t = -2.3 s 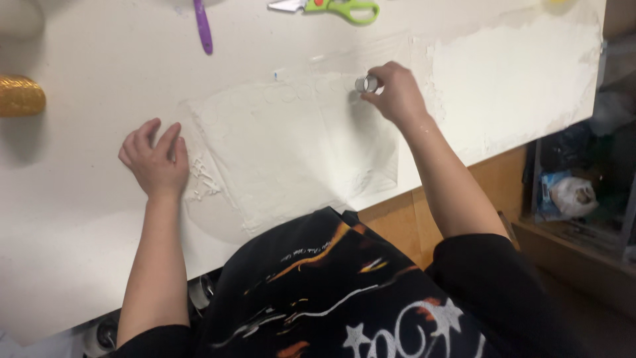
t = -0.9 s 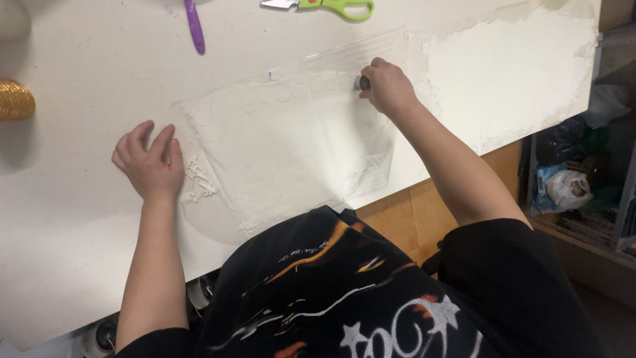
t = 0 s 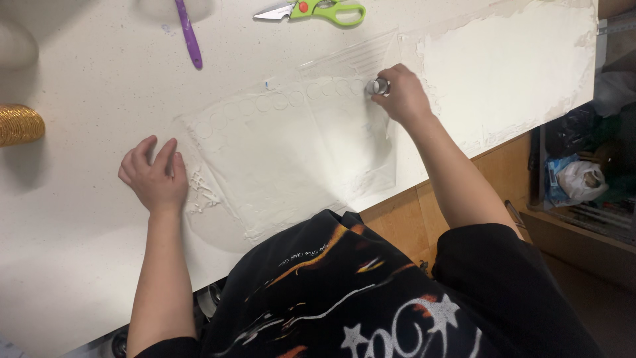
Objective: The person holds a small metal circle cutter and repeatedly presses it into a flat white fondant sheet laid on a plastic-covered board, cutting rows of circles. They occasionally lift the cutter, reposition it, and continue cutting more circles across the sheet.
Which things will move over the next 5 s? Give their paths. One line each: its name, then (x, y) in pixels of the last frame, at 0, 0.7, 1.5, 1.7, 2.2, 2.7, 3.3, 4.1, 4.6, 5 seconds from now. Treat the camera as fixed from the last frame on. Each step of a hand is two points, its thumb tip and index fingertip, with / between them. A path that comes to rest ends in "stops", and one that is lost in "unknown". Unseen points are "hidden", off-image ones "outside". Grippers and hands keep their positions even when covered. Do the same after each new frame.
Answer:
small metal circle cutter: (378, 87) (378, 126) (411, 161) (424, 158) (411, 150) (401, 152) (361, 135) (213, 73) (199, 80) (220, 84)
purple silicone spatula: (186, 25) (186, 25) (186, 25) (186, 25) (186, 25) (186, 25) (186, 25) (186, 25) outside outside
left hand: (176, 158)/(177, 148) (178, 136)/(173, 125) (398, 196)/(414, 166) (410, 195)/(433, 167) (402, 196)/(435, 175) (382, 200)/(408, 183) (276, 169)/(261, 139) outside outside outside
right hand: (375, 99)/(380, 80) (395, 123)/(377, 125) (418, 171)/(414, 149) (434, 162)/(428, 144) (424, 143)/(414, 141) (411, 134)/(401, 152) (371, 119)/(361, 139) (201, 66)/(219, 62) (188, 88)/(201, 69) (213, 92)/(219, 72)

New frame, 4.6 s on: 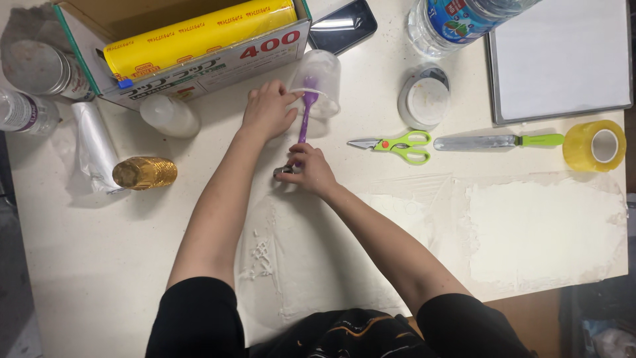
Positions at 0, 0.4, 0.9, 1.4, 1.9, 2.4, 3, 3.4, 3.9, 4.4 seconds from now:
small metal circle cutter: (284, 173) (297, 179) (356, 169) (372, 149) (349, 141) (342, 134) (372, 160) (386, 186) (380, 209) (370, 224)
purple silicone spatula: (306, 112) (309, 116) (332, 124) (369, 110) (398, 123) (383, 108) (360, 116) stops
clear plastic cup: (315, 83) (294, 95) (259, 107) (254, 107) (254, 107) (254, 107) (254, 107) (254, 107) (254, 107) hidden
left hand: (298, 111)/(305, 92) (292, 119)/(281, 92) (265, 121)/(257, 114) (257, 152)/(251, 129) (251, 148)/(247, 128) (255, 151)/(253, 129) (245, 136)/(251, 128) (251, 130)/(250, 133) (265, 144)/(253, 120) (280, 248)/(271, 246)
right hand: (275, 178)/(287, 165) (290, 183)/(299, 169) (356, 174)/(361, 163) (377, 148)/(379, 142) (348, 139)/(355, 137) (340, 127)/(346, 128) (377, 157)/(377, 155) (394, 183)/(391, 181) (389, 205)/(383, 205) (373, 232)/(377, 215)

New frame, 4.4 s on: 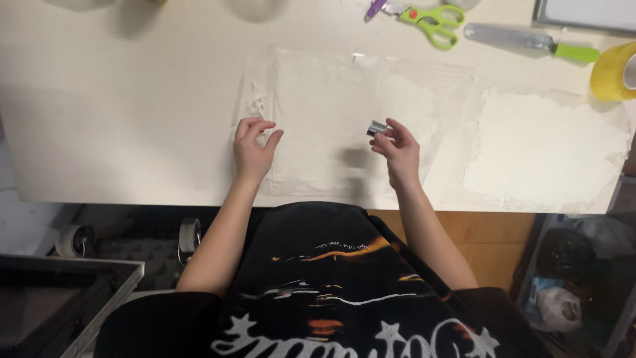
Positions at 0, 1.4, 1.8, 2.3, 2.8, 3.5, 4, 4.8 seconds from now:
small metal circle cutter: (377, 128) (299, 90) (298, 90) (300, 86) (317, 89) (314, 90) (310, 88) (304, 84)
left hand: (281, 132)/(273, 128) (262, 137)/(254, 124) (265, 136)/(257, 123) (265, 136)/(257, 121) (264, 137)/(256, 124) (263, 137)/(257, 124) (260, 135)/(255, 123) (251, 132)/(247, 119)
right hand: (379, 135)/(385, 121) (301, 102)/(303, 87) (303, 100)/(309, 88) (306, 99)/(308, 84) (317, 102)/(319, 82) (316, 103)/(320, 88) (313, 100)/(320, 89) (305, 96)/(313, 84)

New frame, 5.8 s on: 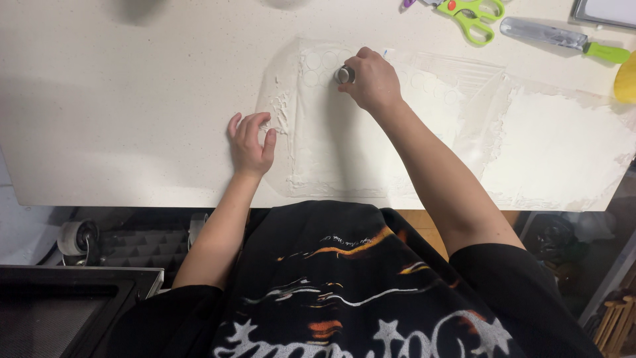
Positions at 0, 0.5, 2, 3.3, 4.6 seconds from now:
small metal circle cutter: (345, 76) (344, 77) (344, 73) (350, 84) (370, 84)
right hand: (341, 91)/(348, 71) (340, 91)/(349, 76) (345, 87)/(355, 69) (350, 97)/(356, 81) (367, 98)/(375, 78)

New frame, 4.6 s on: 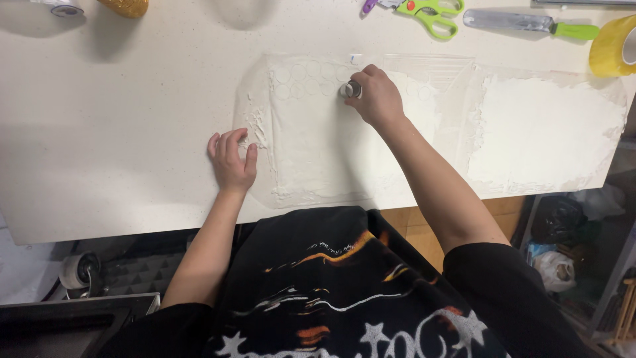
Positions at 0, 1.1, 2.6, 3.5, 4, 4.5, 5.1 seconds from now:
small metal circle cutter: (350, 91) (344, 91) (358, 96) (369, 91) (373, 100) stops
right hand: (349, 105)/(354, 84) (344, 105)/(355, 91) (355, 111)/(361, 91) (362, 100)/(376, 87) (370, 114)/(376, 94) (369, 112)/(374, 92) (363, 113)/(369, 93)

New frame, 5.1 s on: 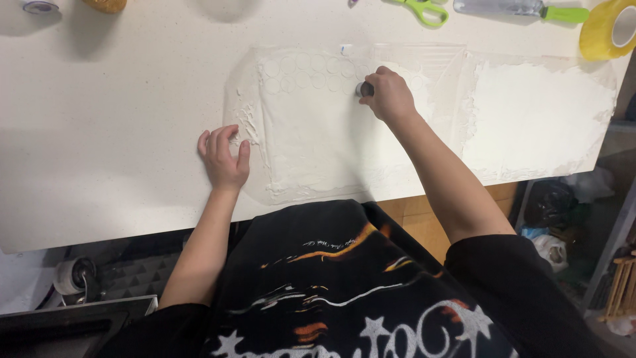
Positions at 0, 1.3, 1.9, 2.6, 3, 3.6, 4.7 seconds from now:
small metal circle cutter: (365, 89) (383, 86) (371, 84) (370, 85) (366, 79) (389, 81) (374, 85)
left hand: (247, 141)/(237, 129) (238, 135)/(225, 123) (238, 142)/(223, 130) unknown
right hand: (360, 103)/(365, 84) (381, 97)/(382, 78) (371, 95)/(371, 77) (369, 97)/(370, 77) (368, 84)/(373, 80) (385, 93)/(391, 69) (372, 97)/(384, 86)

